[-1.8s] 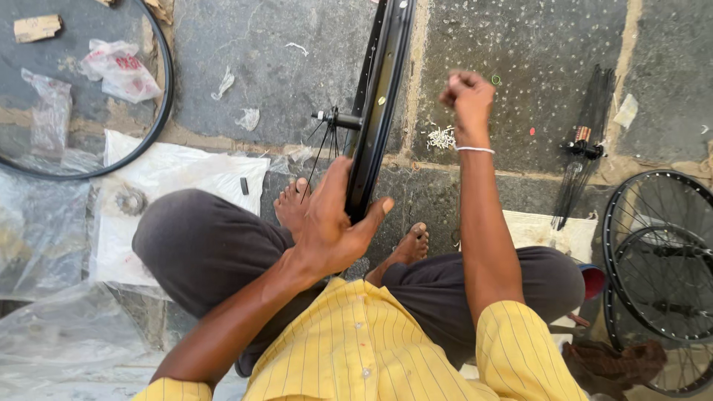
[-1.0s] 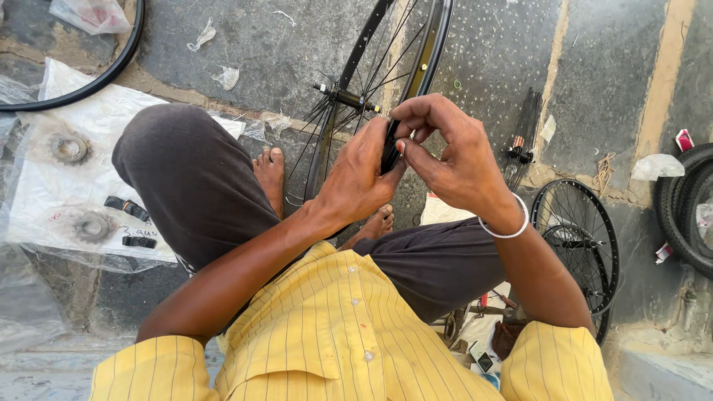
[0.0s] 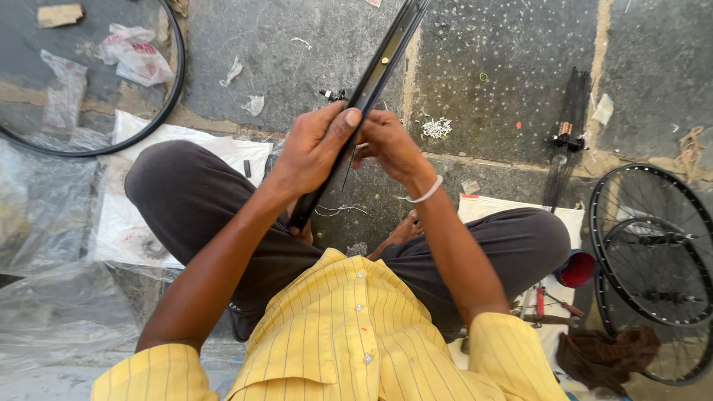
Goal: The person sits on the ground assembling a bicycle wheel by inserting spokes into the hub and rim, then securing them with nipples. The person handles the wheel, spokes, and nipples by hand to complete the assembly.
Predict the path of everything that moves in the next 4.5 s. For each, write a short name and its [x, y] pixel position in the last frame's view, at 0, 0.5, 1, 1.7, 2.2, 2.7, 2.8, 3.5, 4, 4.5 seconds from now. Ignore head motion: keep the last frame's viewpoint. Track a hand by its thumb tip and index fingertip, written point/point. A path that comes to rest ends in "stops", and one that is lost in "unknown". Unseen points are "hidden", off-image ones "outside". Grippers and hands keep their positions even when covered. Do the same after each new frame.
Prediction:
black bicycle wheel with hub and spokes: [354, 106] [383, 109] [390, 103] [392, 107] [396, 103] [398, 105] [393, 103] [396, 98] [358, 78] [438, 78]
left hand: [352, 116]/[350, 137] [308, 153]/[321, 137] [316, 154]/[326, 131] [306, 144]/[320, 128] [292, 133]/[302, 122] [296, 129]/[308, 121] [297, 128]/[308, 124] [295, 127]/[290, 115] [358, 96]/[331, 68] outside
right hand: [361, 115]/[350, 122] [337, 126]/[336, 148] [339, 121]/[338, 143] [331, 121]/[331, 144] [330, 112]/[329, 137] [332, 114]/[325, 139] [330, 113]/[324, 139] [334, 104]/[329, 123] outside [430, 2]/[428, 6]

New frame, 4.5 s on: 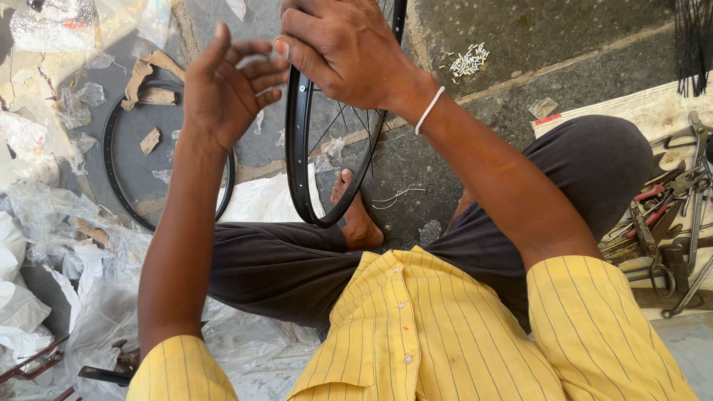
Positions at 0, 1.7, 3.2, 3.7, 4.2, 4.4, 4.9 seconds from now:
black bicycle wheel with hub and spokes: [340, 95] [341, 86] [299, 87] [321, 87] [359, 99] [365, 102] [374, 104]
left hand: [222, 36]/[257, 50] [344, 160]/[318, 153] [356, 134]/[326, 104] [288, 142]/[307, 138] [284, 138]/[305, 126] [281, 138]/[304, 138] [271, 140]/[285, 155]
right hand: [286, 44]/[296, 42] outside [310, 112]/[286, 95] [315, 131]/[315, 139] [318, 129]/[314, 146] [318, 126]/[328, 147] [319, 130]/[330, 149]

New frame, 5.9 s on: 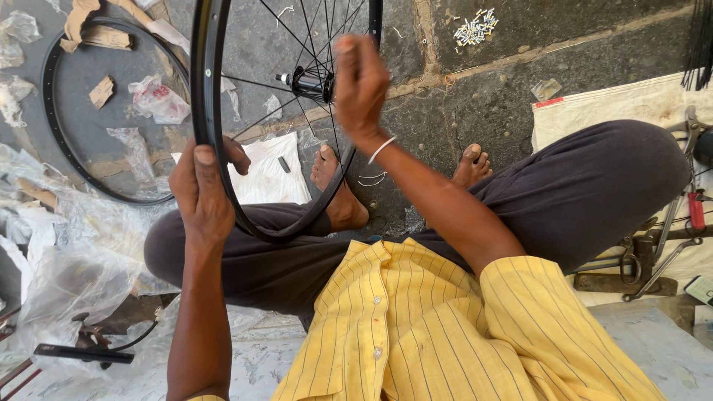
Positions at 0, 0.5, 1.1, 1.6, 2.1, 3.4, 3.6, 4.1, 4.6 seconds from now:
black bicycle wheel with hub and spokes: [299, 84] [328, 96] [300, 67] [312, 115] [337, 118] stops
left hand: [200, 151]/[235, 152] [234, 162]/[266, 166] [228, 145]/[262, 161] [210, 164]/[231, 147] [201, 152]/[213, 169] [202, 154]/[226, 166] stops
right hand: [351, 52]/[340, 58] [387, 80]/[390, 77] [308, 123]/[308, 124] [264, 153]/[278, 163] [262, 151]/[283, 157] stops

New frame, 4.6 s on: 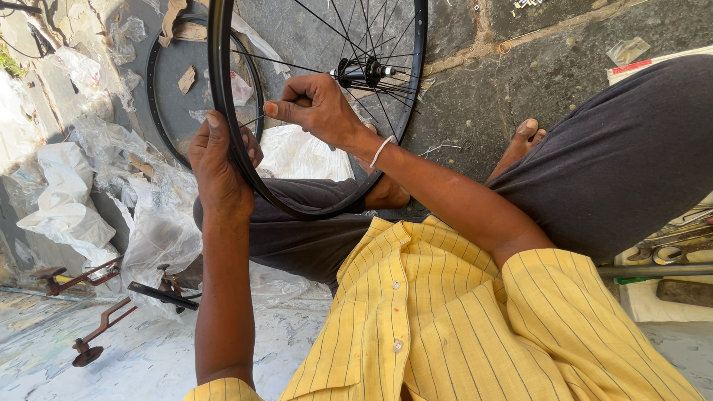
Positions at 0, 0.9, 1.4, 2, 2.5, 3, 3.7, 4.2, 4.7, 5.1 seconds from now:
left hand: [210, 116]/[236, 130] [231, 140]/[227, 132] [231, 151]/[226, 133] [231, 142]/[226, 133] [233, 146]/[227, 138] [234, 150]/[226, 135] stops
right hand: [268, 113]/[290, 119] [267, 113]/[283, 123] [268, 115]/[290, 125] [259, 111]/[264, 132] [260, 116]/[282, 132] stops

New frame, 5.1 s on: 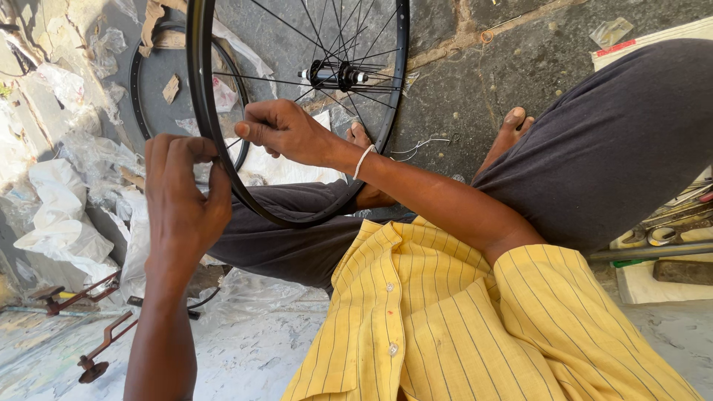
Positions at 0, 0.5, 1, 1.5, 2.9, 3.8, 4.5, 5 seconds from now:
black bicycle wheel with hub and spokes: [314, 76] [284, 61] [298, 18] [286, 19] [311, 30] outside outside [281, 6]
left hand: [214, 166]/[209, 154] [203, 96]/[203, 105] [334, 103]/[301, 72] [316, 100]/[288, 80] [310, 82]/[301, 45] [306, 69]/[286, 68] [331, 72]/[312, 6] [338, 64]/[300, 20]
right hand: [237, 131]/[262, 146] [298, 81]/[308, 81] [359, 64]/[368, 36] [355, 42]/[363, 21] [331, 65]/[317, 64] outside outside outside

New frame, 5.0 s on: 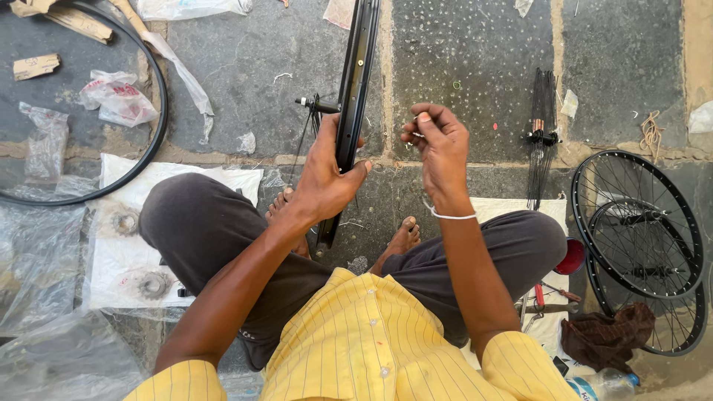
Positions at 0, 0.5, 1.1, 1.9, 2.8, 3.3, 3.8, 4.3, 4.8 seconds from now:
black bicycle wheel with hub and spokes: [343, 111] [345, 115] [327, 115] [311, 134] [340, 139] [343, 140] [350, 141] stops
small silver spoke nipple: [418, 135] [359, 141] hidden hidden hidden hidden hidden hidden hidden
left hand: [366, 167]/[351, 126] [368, 171]/[357, 143] [310, 155]/[318, 167] [272, 175]/[273, 181] [246, 161]/[244, 173] [238, 164]/[247, 174] [267, 176]/[261, 166] [259, 185]/[272, 170] [260, 189]/[272, 173]
right hand: [423, 113]/[415, 109] [365, 145]/[361, 111] [411, 78]/[410, 85] [341, 132]/[340, 129] [287, 171]/[293, 176] [279, 172]/[288, 175] [283, 173]/[289, 177] [286, 169]/[291, 174] [291, 168]/[292, 173]

